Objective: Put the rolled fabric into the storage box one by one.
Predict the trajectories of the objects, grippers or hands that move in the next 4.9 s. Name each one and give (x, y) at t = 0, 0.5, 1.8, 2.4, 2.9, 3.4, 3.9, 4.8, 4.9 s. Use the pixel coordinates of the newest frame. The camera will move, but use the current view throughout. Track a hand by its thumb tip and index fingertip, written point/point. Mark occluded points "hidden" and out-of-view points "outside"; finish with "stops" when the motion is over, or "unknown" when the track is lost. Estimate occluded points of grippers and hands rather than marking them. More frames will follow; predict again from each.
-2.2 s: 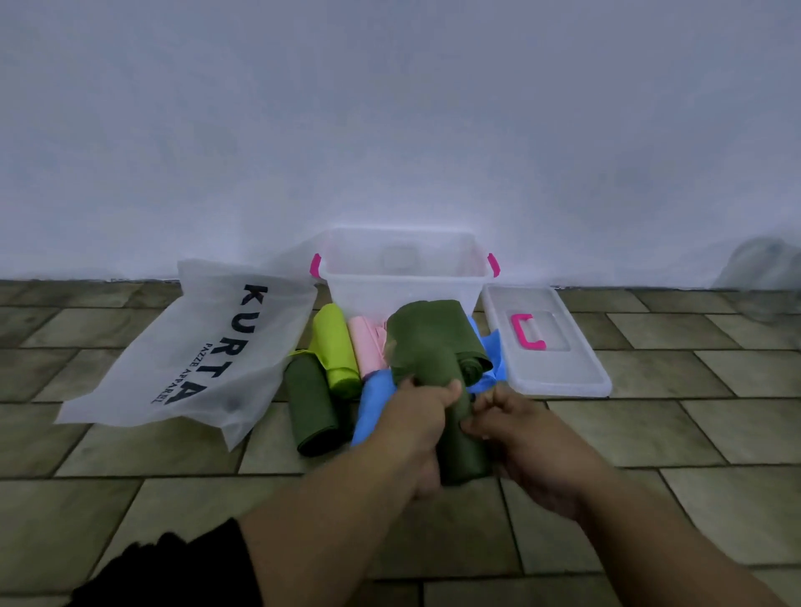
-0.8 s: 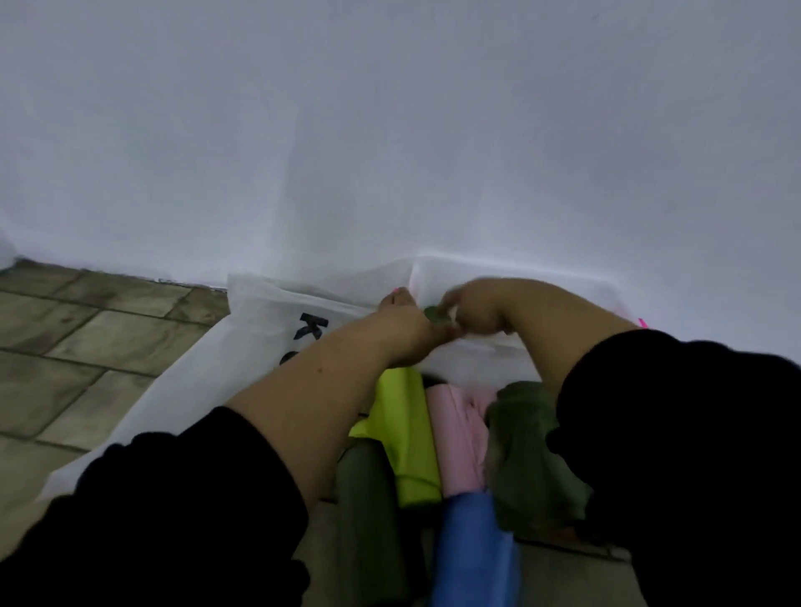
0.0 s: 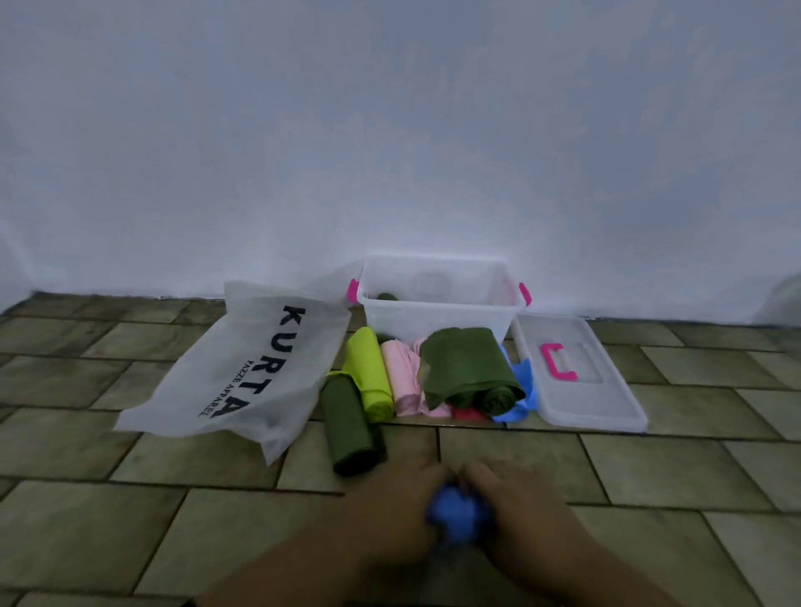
blue fabric roll: (458, 513) (460, 457) (484, 497) (473, 502) (476, 499) (448, 267) (406, 296) stops
dark green fabric roll: (347, 424) (347, 424) (347, 424) (347, 424) (347, 424) (347, 424) (347, 424) (339, 422) (368, 444)
left hand: (453, 521)/(459, 475) (484, 471)/(465, 481) (465, 459)/(454, 424) (464, 527)/(478, 485) (453, 515)/(459, 467) (400, 273)/(373, 249) (404, 294)/(364, 263) (360, 343)/(356, 350) (359, 406)/(356, 424)
right hand: (470, 528)/(461, 488) (469, 507)/(483, 507) (487, 473)/(508, 467) (479, 539)/(482, 502) (475, 519)/(480, 472) (455, 268)/(454, 267) (410, 311)/(414, 315) (345, 439)/(354, 389) (369, 464)/(379, 410)

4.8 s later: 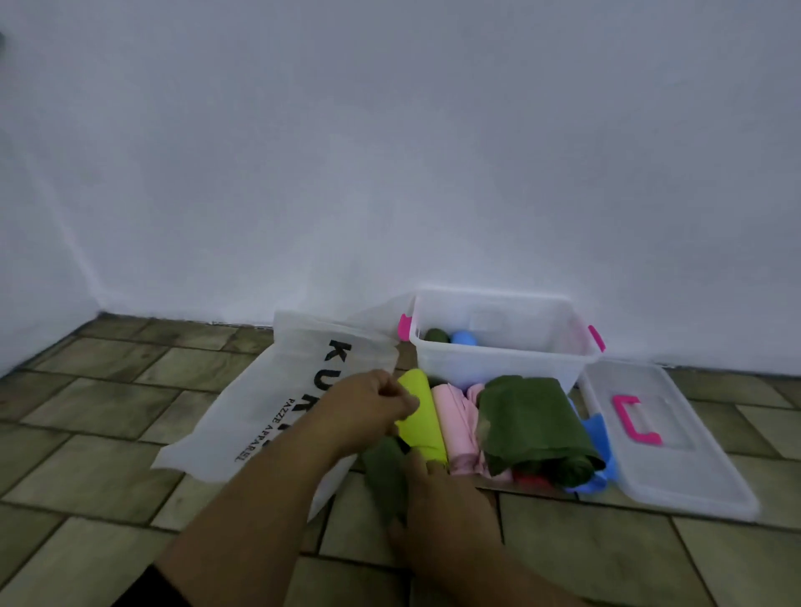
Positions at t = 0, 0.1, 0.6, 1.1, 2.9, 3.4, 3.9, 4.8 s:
dark green fabric roll: (387, 476) (419, 505) (487, 550) (491, 573) (493, 341) stops
lime green fabric roll: (421, 418) (421, 418) (421, 418) (421, 418) (404, 416) (447, 483) (487, 512) (465, 568)
left hand: (419, 398)/(413, 404) (417, 472)/(413, 491) (500, 525)/(511, 547) (498, 529)/(480, 505) (420, 311)/(409, 312) unknown
right hand: (397, 503)/(407, 443) (424, 535)/(434, 470) outside/(499, 544) (498, 590)/(488, 554) (406, 424)/(419, 398) (452, 521)/(469, 497) (532, 563)/(511, 518) outside/(472, 532)

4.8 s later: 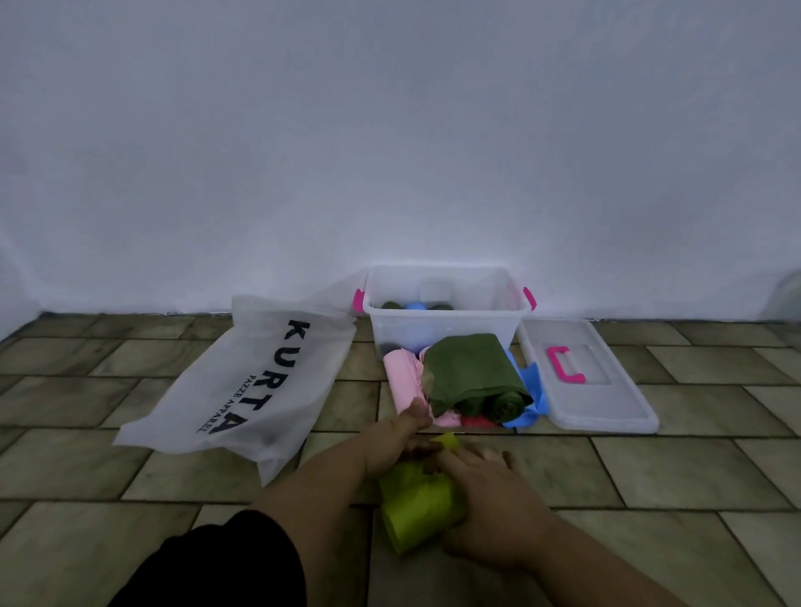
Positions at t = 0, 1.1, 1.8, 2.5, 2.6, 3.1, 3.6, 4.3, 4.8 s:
lime green fabric roll: (421, 498) (448, 487) (437, 484) (452, 313) (466, 260) (459, 310) (465, 307) stops
dark green fabric roll: (467, 370) (467, 370) (467, 370) (467, 370) (467, 370) (467, 370) (467, 370) (462, 377) (466, 512)
left hand: (429, 396)/(436, 426) (453, 502)/(435, 470) (434, 453)/(413, 458) (455, 276)/(409, 252) (441, 260)/(395, 242) (429, 304)/(380, 277) (422, 304)/(380, 270) (432, 490)/(393, 424) (474, 431)/(482, 443)
right hand: (437, 533)/(424, 465) (454, 493)/(445, 458) (436, 480)/(456, 486) (455, 323)/(463, 296) (464, 270)/(480, 248) (471, 317)/(473, 318) (492, 309)/(504, 317) (478, 404)/(493, 371) (463, 552)/(476, 491)

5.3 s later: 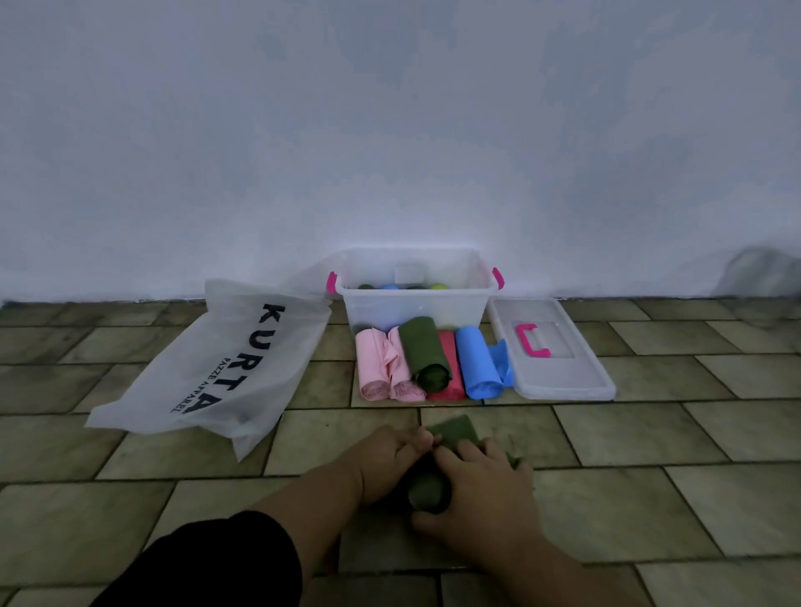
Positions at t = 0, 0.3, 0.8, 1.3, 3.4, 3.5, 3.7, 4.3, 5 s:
dark green fabric roll: (437, 469) (437, 481) (444, 467) (427, 447) hidden hidden hidden (456, 286) (456, 286)
dark green fabric roll: (424, 354) (424, 354) (424, 354) (424, 354) (424, 354) (424, 354) (424, 354) (413, 326) (399, 428)
left hand: (429, 431)/(440, 441) (431, 434)/(440, 438) (448, 488)/(439, 446) (392, 399)/(376, 394) (383, 289)/(358, 270) (383, 289)/(358, 271) (384, 289)/(357, 271) (394, 450)/(358, 397) (404, 402)/(414, 411)
right hand: (412, 513)/(428, 446) (456, 510)/(436, 465) (464, 487)/(446, 455) (447, 451)/(445, 426) unknown

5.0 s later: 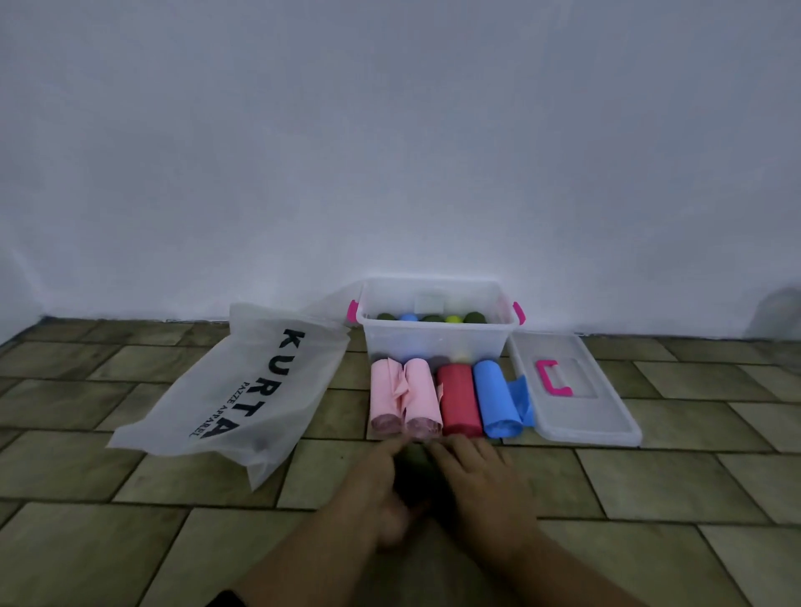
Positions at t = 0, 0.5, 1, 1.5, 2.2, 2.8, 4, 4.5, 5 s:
dark green fabric roll: (419, 473) (415, 492) (429, 490) (424, 502) (434, 281) (384, 308) stops
red fabric roll: (458, 399) (458, 399) (458, 399) (458, 399) (458, 399) (458, 399) (455, 461) (444, 377) (434, 304)
left hand: (422, 440)/(431, 449) (435, 432)/(432, 431) (437, 449)/(436, 439) (419, 460)/(395, 455) (405, 290)/(365, 275) (397, 314)/(358, 292) (409, 485)/(372, 425) unknown
right hand: (433, 525)/(426, 455) (433, 503)/(412, 446) (432, 498)/(424, 459) (425, 491)/(429, 491) (442, 286)/(441, 279) (381, 321)/(397, 328) (446, 510)/(450, 482) unknown

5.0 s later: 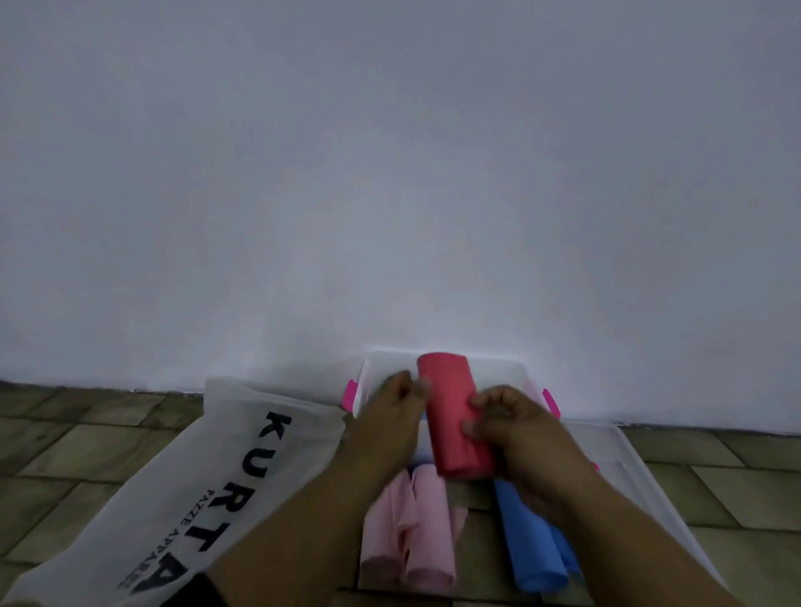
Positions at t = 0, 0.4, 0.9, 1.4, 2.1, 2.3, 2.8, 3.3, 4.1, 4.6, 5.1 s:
red fabric roll: (454, 415) (425, 399) (411, 395) (421, 401) stops
blue fabric roll: (531, 538) (531, 538) (531, 538) (531, 538) outside outside outside outside outside outside outside
left hand: (432, 374)/(424, 371) (412, 406)/(359, 366) (410, 404)/(361, 364) (411, 407)/(358, 367) (530, 604)/(525, 598) outside (519, 606)/outside outside outside outside/(438, 567) (521, 584)/(482, 523)
right hand: (461, 439)/(468, 411) (427, 409)/(433, 398) (412, 412)/(419, 393) (504, 474)/(515, 477) outside outside outside outside outside outside outside

